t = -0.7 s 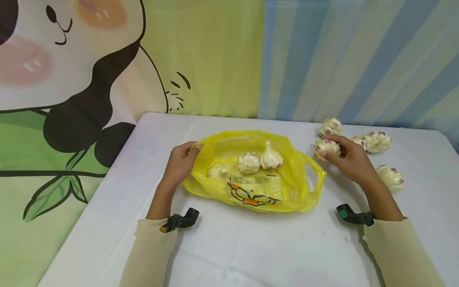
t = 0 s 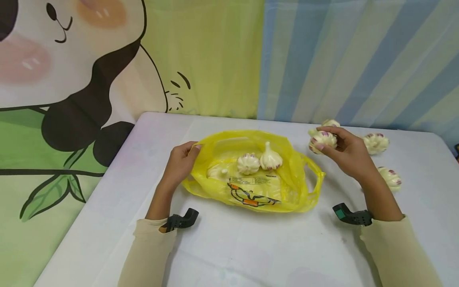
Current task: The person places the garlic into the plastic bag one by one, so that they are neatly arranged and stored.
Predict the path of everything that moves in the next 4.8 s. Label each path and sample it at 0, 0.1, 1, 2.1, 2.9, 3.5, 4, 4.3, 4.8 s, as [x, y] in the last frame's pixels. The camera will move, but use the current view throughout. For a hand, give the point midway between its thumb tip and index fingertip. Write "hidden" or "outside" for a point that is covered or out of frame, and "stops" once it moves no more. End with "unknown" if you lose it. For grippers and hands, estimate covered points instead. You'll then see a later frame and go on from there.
white garlic bulb: [323, 141] [320, 139] [301, 123] [262, 145] [259, 148] [254, 146] stops
right hand: [318, 138] [316, 137] [296, 121] [256, 144] [251, 147] [258, 143] [272, 145] [280, 147] [287, 145]

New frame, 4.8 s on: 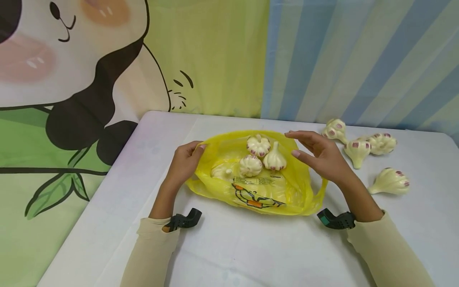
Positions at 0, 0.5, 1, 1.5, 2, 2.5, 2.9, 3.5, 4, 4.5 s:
right hand: [292, 145] [304, 153] [321, 158] [348, 161] [384, 160] [392, 166] [387, 172] [385, 176] [384, 175] [379, 172]

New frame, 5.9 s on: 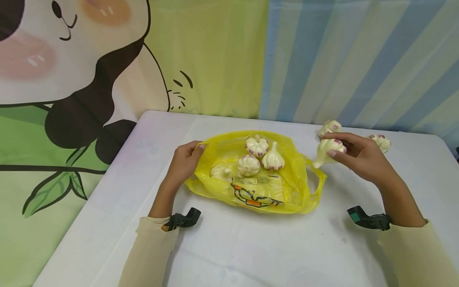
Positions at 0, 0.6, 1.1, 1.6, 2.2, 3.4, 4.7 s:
white garlic bulb: [329, 151] [304, 146] [275, 149] [265, 154] [248, 157] [240, 167] [238, 167]
right hand: [328, 145] [298, 141] [269, 144] [256, 150] [239, 152] [243, 153] [287, 147]

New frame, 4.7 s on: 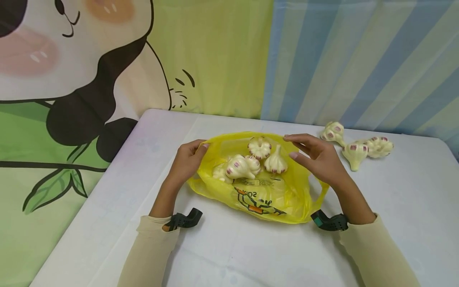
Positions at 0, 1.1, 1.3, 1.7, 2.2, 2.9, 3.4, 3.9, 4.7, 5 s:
white garlic bulb: [355, 153] [355, 153] [355, 153] [355, 153] [355, 153] [348, 150] [346, 152] [344, 152] [338, 151] [336, 147]
right hand: [289, 148] [347, 135] [360, 133] [368, 134] [363, 139] [349, 144] [347, 146] [344, 145] [337, 144] [337, 141]

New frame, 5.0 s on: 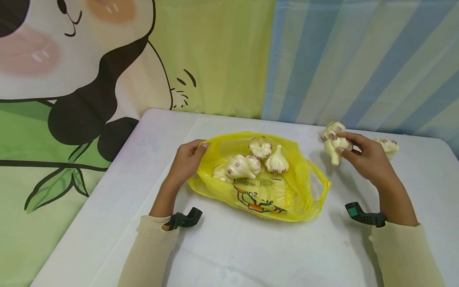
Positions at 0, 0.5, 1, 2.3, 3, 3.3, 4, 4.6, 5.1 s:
white garlic bulb: [337, 147] [331, 138] [314, 135] [257, 152] [248, 147] [246, 147] [239, 145] stops
right hand: [337, 141] [331, 132] [315, 131] [255, 147] [247, 142] [245, 142] [237, 141] [239, 142] [258, 137]

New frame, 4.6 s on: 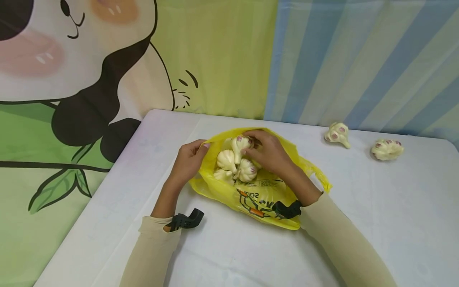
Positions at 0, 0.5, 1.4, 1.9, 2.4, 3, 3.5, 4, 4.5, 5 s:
white garlic bulb: [337, 133] [337, 133] [337, 133] [337, 133] [337, 133] [333, 138] [329, 136] [328, 125] [304, 126] [270, 141]
right hand: [241, 143] [261, 138] [318, 130] [340, 125] [342, 130] [333, 134] [328, 132] [325, 122] [301, 125] [267, 141]

